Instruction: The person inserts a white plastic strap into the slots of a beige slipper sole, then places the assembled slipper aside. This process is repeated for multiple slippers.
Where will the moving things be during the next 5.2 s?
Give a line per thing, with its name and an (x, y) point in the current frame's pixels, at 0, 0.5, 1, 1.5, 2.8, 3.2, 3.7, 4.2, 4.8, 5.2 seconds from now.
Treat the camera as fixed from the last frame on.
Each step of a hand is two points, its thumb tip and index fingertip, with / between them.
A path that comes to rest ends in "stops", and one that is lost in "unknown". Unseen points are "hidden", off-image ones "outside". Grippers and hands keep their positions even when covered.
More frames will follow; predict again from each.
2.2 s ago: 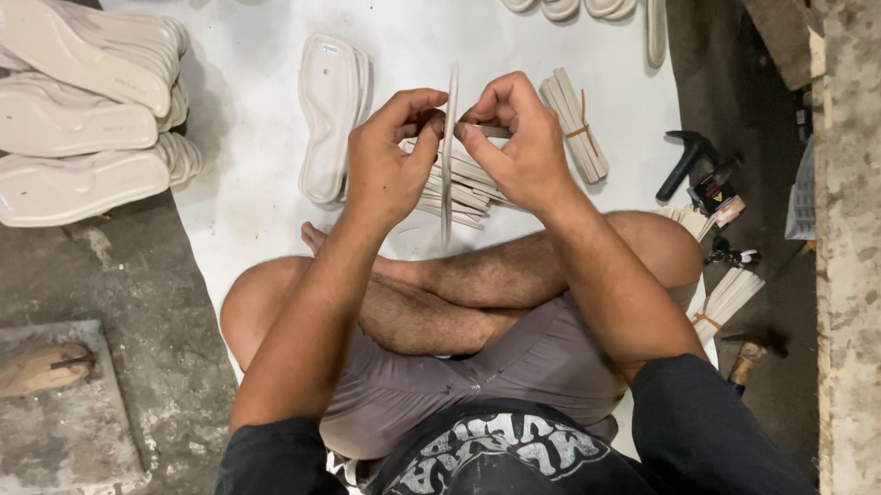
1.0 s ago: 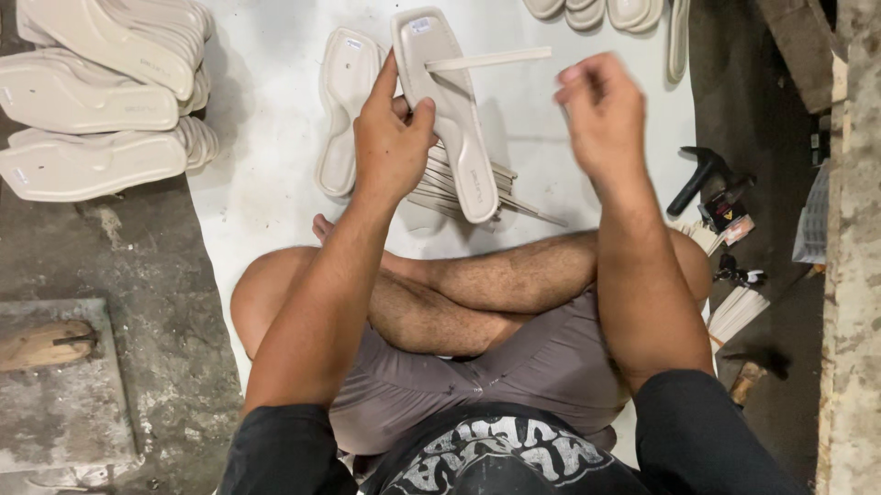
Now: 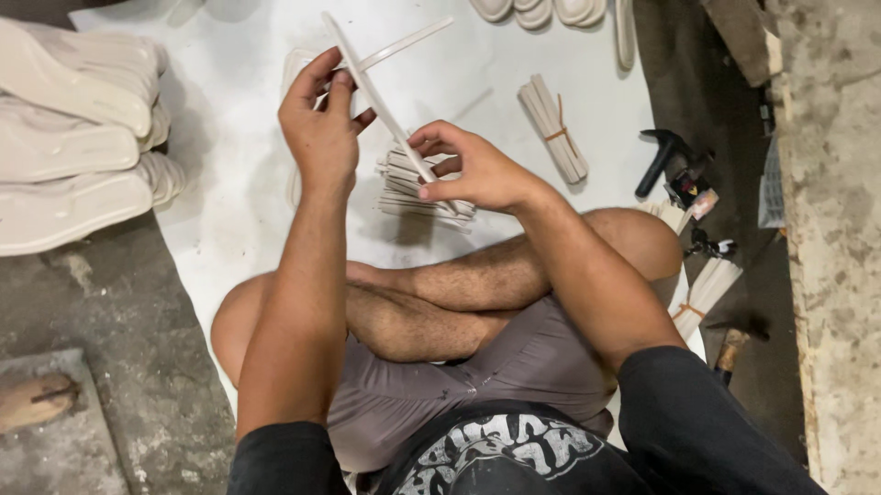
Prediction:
beige slipper sole: (387, 117) outside (543, 31) stops
beige slipper sole: (296, 76) (312, 103) (316, 99) (330, 125) (430, 144) (431, 127) (433, 106) (437, 102) (451, 93) (443, 112)
white plastic strap: hidden hidden hidden (437, 100) (435, 124) (447, 110) (541, 85) (468, 113) (489, 105) (481, 118)
left hand: (342, 72)/(342, 48) (336, 135)/(282, 108) (326, 93)/(294, 71) (312, 86)/(259, 52) (427, 124)/(432, 126) (429, 144)/(439, 134) (427, 157)/(445, 150) (432, 156)/(446, 145) (440, 153)/(446, 143) (436, 137)/(435, 105)
right hand: (418, 196)/(407, 142) (556, 56)/(584, 16) (447, 155)/(448, 150) (462, 114)/(458, 113) (437, 128)/(440, 120) (451, 112)/(458, 106) (443, 118)/(445, 112) (449, 107)/(454, 103) (464, 100)/(462, 97) (453, 124)/(453, 113)

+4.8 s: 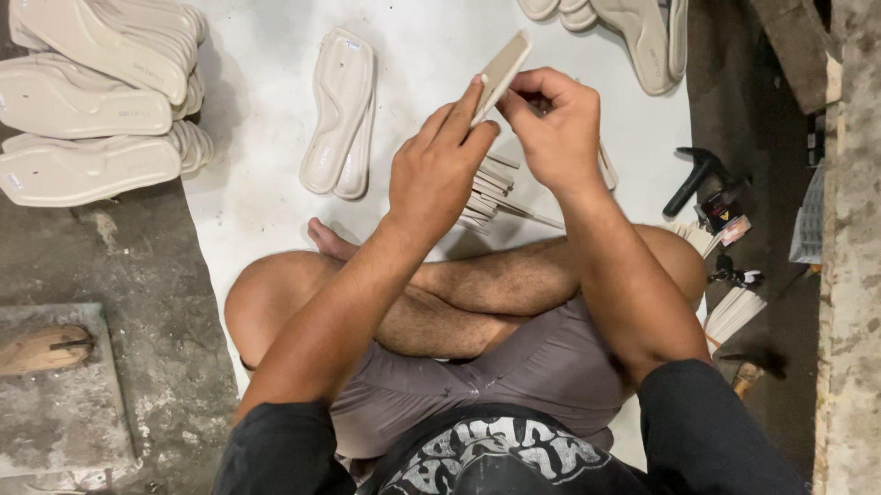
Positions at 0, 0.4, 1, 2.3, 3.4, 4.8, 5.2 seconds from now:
beige slipper sole: (496, 83) (462, 104) (443, 119) (444, 150) (454, 145) (445, 149) (448, 150)
white plastic strap: (530, 100) (522, 113) (520, 134) (494, 115) (505, 113) (502, 115) (507, 103)
left hand: (473, 144)/(481, 135) (474, 127)/(479, 94) (457, 128)/(459, 107) (484, 144)/(475, 84) (478, 133)/(480, 81) (446, 107)/(467, 77) (440, 101)/(460, 72)
right hand: (504, 92)/(503, 88) (491, 116)/(493, 104) (486, 127)/(481, 117) (490, 115)/(490, 106) (493, 117)/(492, 110) (480, 115)/(485, 107) (502, 96)/(509, 83)

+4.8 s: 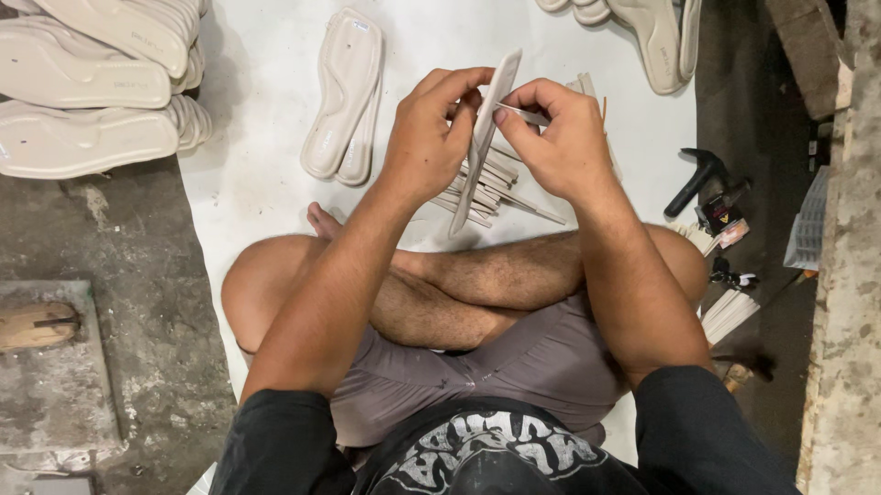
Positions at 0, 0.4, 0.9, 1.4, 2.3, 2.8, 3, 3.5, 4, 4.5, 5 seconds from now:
beige slipper sole: (483, 140) (483, 142) (477, 103) (636, 20) (618, 25) stops
white plastic strap: (523, 114) (528, 103) (502, 23) hidden hidden hidden hidden hidden hidden hidden hidden
beige slipper sole: (341, 92) (341, 92) (341, 92) (360, 65) (383, 55) (368, 83) (380, 78) (457, 98) (498, 100) (506, 107) (502, 92)
white plastic strap: hidden hidden hidden hidden hidden (459, 102) (460, 102) (502, 91) (512, 86) (516, 67) (517, 80)
left hand: (468, 102)/(492, 73) (460, 95)/(483, 67) (417, 58)/(423, 21) (380, 112)/(345, 79) (374, 41)/(341, 6) outside/(344, 33) outside/(356, 21) (475, 74)/(469, 76) (488, 75)/(492, 81) (491, 88)/(486, 54) (503, 104)/(503, 45)
right hand: (501, 112)/(505, 105) (524, 95)/(531, 83) (482, 148)/(491, 92) (610, 37)/(649, 1) (560, 39)/(574, 39) (478, 118)/(482, 112) (476, 117)/(480, 112) (528, 95)/(527, 88) (502, 86)/(510, 70) (516, 76)/(525, 67) (517, 82)/(521, 74)

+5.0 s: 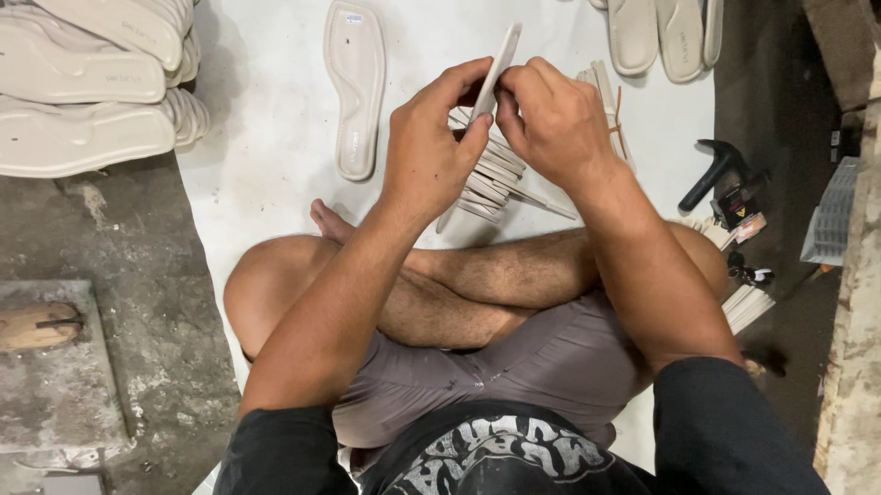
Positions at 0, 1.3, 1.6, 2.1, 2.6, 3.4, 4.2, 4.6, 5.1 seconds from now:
beige slipper sole: (482, 113) (482, 117) (485, 125) (488, 81) (506, 85) (486, 104) (488, 111) (434, 73) (496, 47)
white plastic strap: (504, 91) (520, 91) (507, 88) (513, 85) (517, 92) (524, 103) (491, 72) (420, 11) hidden
beige slipper sole: (355, 89) (355, 89) (355, 89) (355, 89) (355, 89) (355, 89) (355, 89) (355, 89) (363, 55)
left hand: (489, 116)/(488, 56) (484, 121)/(477, 57) (489, 127)/(485, 63) (478, 122)/(482, 64) (487, 138)/(501, 84) (463, 97)/(472, 78) (489, 116)/(478, 52) (424, 62)/(376, 12) (379, 105)/(326, 59)
right hand: (504, 93)/(508, 85) (500, 87)/(507, 72) (502, 87)/(507, 79) (499, 92)/(500, 75) (506, 92)/(507, 85) (497, 101)/(515, 67) (511, 90)/(515, 89) (472, 125)/(495, 84) (546, 42)/(573, 35)

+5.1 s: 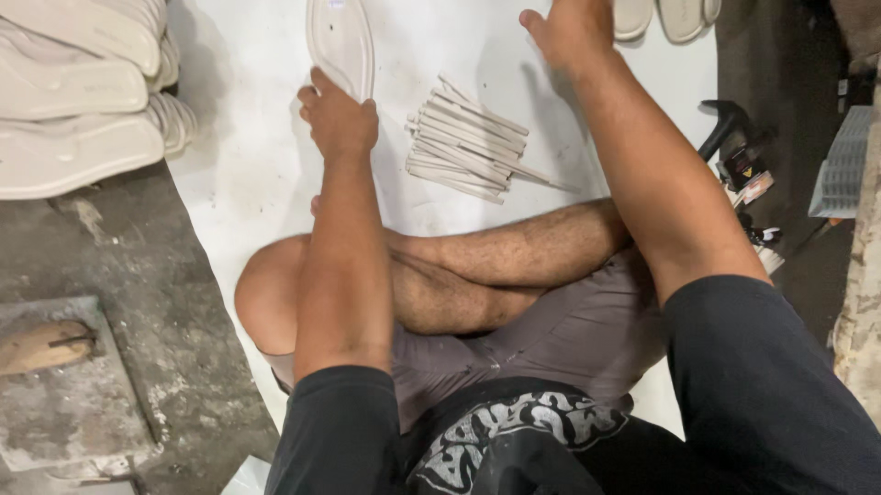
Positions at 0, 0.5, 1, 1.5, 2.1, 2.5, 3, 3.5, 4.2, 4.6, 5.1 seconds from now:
beige slipper sole: (478, 34) outside stops
beige slipper sole: (341, 58) (379, 66) (417, 49) (415, 28) (447, 41) (441, 48) (458, 43) (487, 51) (481, 70) (490, 75) (501, 31)
white plastic strap: hidden (457, 95) (462, 74) (522, 50) (472, 80) (488, 79) (484, 63) (533, 46) (528, 46) (539, 49) (550, 56)
left hand: (365, 106)/(308, 66) (372, 32)/(332, 6) (431, 60)/(433, 40) (435, 52)/(432, 52) (457, 72)/(449, 79) (452, 69)/(452, 70) (454, 72)/(456, 42) (466, 112)/(481, 16) (468, 122)/(482, 28) (480, 126)/(491, 32) (479, 73)/(485, 22)
right hand: (526, 23)/(553, 12) (461, 102)/(467, 97) (482, 91)/(473, 71) (525, 35)/(534, 20) (470, 87)/(472, 67) (467, 79)/(470, 62) (480, 60)/(489, 53) (513, 34)/(522, 31) (506, 44)/(512, 21) (511, 40)/(513, 42) (517, 52)/(521, 36)

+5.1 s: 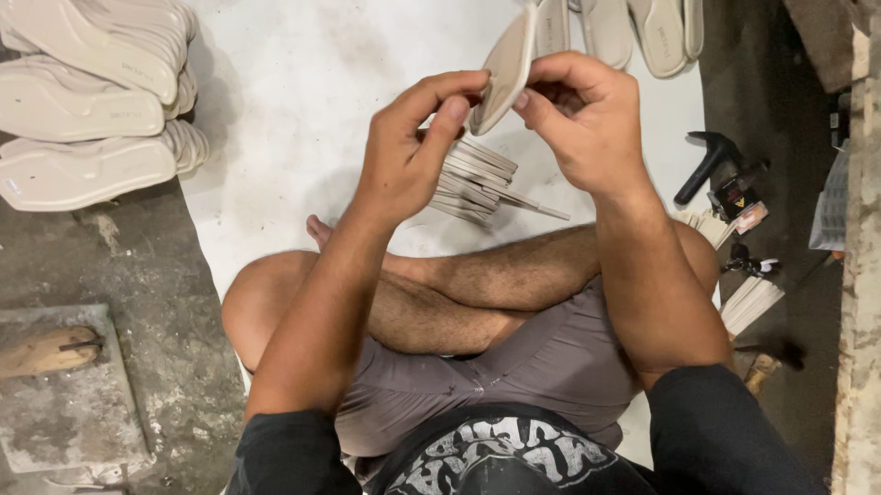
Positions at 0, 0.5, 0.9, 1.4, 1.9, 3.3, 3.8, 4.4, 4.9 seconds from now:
beige slipper sole: (504, 71) (471, 109) (481, 130) (472, 125) (448, 99) (498, 16) (498, 16) (498, 16) hidden
white plastic strap: (553, 94) (514, 97) (515, 105) (512, 75) (450, 32) (388, 13) (388, 13) (388, 13) hidden
stack of beige slipper soles: (110, 41) (110, 41) (110, 41) (110, 41) (110, 41) (110, 41) (212, 79) (279, 103) (277, 143)
left hand: (480, 115)/(487, 67) (455, 92)/(469, 70) (459, 100)/(473, 83) (437, 89)/(453, 69) (399, 98)/(370, 62) outside unknown
right hand: (520, 95)/(523, 79) (497, 109)/(510, 80) (495, 106)/(502, 96) (553, 64)/(571, 42) (470, 164)/(480, 106) unknown

